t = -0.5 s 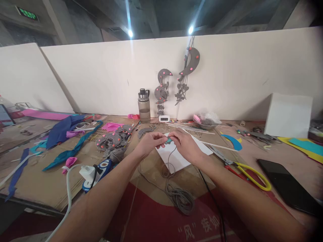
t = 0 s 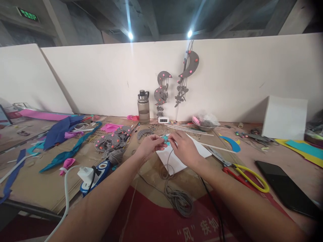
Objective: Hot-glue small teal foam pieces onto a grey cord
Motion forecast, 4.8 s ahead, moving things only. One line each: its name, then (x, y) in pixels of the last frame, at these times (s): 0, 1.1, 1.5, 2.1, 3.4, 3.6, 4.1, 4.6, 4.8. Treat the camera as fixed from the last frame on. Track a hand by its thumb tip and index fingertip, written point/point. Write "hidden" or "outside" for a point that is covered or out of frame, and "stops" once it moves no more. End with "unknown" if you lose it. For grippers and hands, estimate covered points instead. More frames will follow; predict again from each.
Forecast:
blue hot glue gun: hidden (182, 143) (180, 141) (181, 118) (167, 133) stops
small teal foam piece: (165, 139) (155, 132) (152, 130) (150, 129) stops
left hand: (167, 139)/(162, 141) (156, 133)/(153, 134) (155, 131)/(151, 133) (152, 130)/(148, 132) (151, 129)/(145, 132) stops
right hand: (171, 139)/(169, 141) (184, 130)/(185, 136) (180, 147)/(187, 149) (178, 130)/(180, 128) (165, 142)/(166, 136) stops

